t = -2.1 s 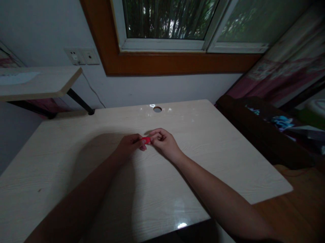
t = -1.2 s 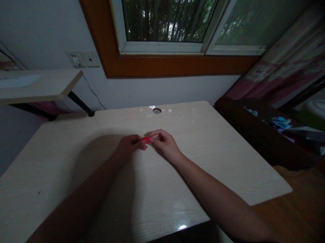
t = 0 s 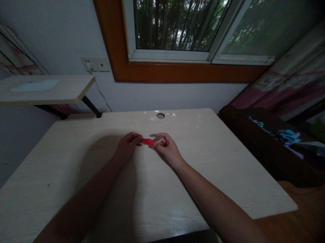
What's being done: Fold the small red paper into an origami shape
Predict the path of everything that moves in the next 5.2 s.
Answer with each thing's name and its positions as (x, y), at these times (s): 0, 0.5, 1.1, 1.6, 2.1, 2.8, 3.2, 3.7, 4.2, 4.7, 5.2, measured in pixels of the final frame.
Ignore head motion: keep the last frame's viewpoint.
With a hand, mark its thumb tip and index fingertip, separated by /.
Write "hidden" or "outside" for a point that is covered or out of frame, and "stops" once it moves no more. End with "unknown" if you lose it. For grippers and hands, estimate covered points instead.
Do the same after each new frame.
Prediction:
left hand: (142, 137)/(141, 137) (145, 142)/(144, 136) (144, 143)/(140, 133) (142, 140)/(140, 132) (139, 137)/(141, 135) (140, 140)/(143, 137) (141, 140)/(143, 137) (143, 141)/(143, 139) (144, 141)/(143, 138) (146, 143)/(145, 140) (146, 144)/(145, 140)
right hand: (154, 146)/(156, 136) (153, 146)/(154, 138) (152, 146)/(153, 138) (152, 146)/(153, 138) (153, 145)/(153, 138) (154, 144)/(154, 140) (154, 145)/(153, 140) (153, 145)/(153, 140) (152, 145)/(152, 142) stops

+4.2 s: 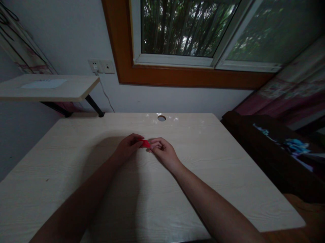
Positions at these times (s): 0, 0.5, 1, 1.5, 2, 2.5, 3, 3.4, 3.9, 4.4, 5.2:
right hand: (151, 147)/(151, 143) (151, 147)/(151, 145) (151, 148)/(151, 145) (151, 149)/(150, 146) (151, 147)/(150, 144) (149, 148)/(148, 149) (151, 149)/(149, 149) (151, 149)/(149, 149) (151, 148)/(150, 149) (152, 150)/(149, 150) (152, 146)/(151, 147)

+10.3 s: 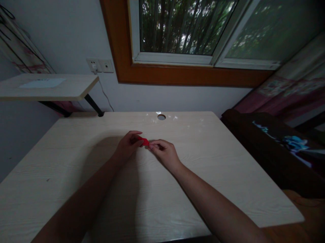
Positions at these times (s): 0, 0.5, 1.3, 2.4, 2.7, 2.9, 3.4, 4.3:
left hand: (144, 141)/(141, 134) (143, 142)/(141, 133) (145, 145)/(142, 136) (146, 147)/(146, 145) (146, 148)/(146, 145) (145, 147)/(145, 145) (144, 146)/(145, 145) (146, 146)/(142, 141)
right hand: (150, 147)/(149, 146) (147, 151)/(143, 152) (149, 148)/(148, 145) (152, 145)/(150, 143) (152, 146)/(148, 144) stops

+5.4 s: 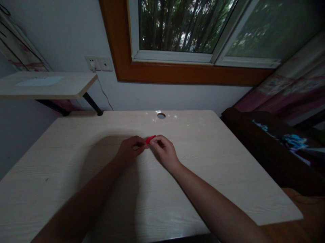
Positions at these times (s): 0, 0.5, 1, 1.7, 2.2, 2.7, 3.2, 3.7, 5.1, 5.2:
left hand: (148, 147)/(145, 146) (146, 145)/(143, 140) (148, 147)/(143, 143) (148, 146)/(144, 145) (146, 144)/(144, 144) (146, 146)/(144, 143) (147, 145)/(143, 142) (148, 145)/(144, 142) (148, 146)/(145, 137) (147, 147)/(145, 137)
right hand: (151, 142)/(151, 143) (151, 143)/(150, 143) (151, 143)/(150, 143) (151, 142)/(151, 142) (152, 142)/(151, 142) (151, 143)/(151, 143) (151, 143)/(150, 141) (151, 143)/(155, 142) (152, 143)/(157, 142) (152, 142)/(158, 142)

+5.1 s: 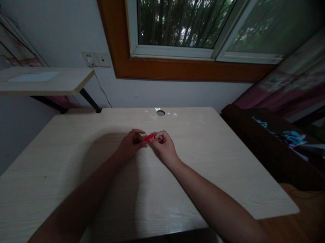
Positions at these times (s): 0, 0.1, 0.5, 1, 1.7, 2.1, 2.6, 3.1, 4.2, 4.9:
left hand: (147, 143)/(144, 134) (147, 144)/(144, 135) (147, 144)/(144, 134) (146, 142)/(145, 135) (147, 142)/(143, 145) (147, 143)/(143, 145) (147, 143)/(145, 144) (147, 142)/(144, 145) stops

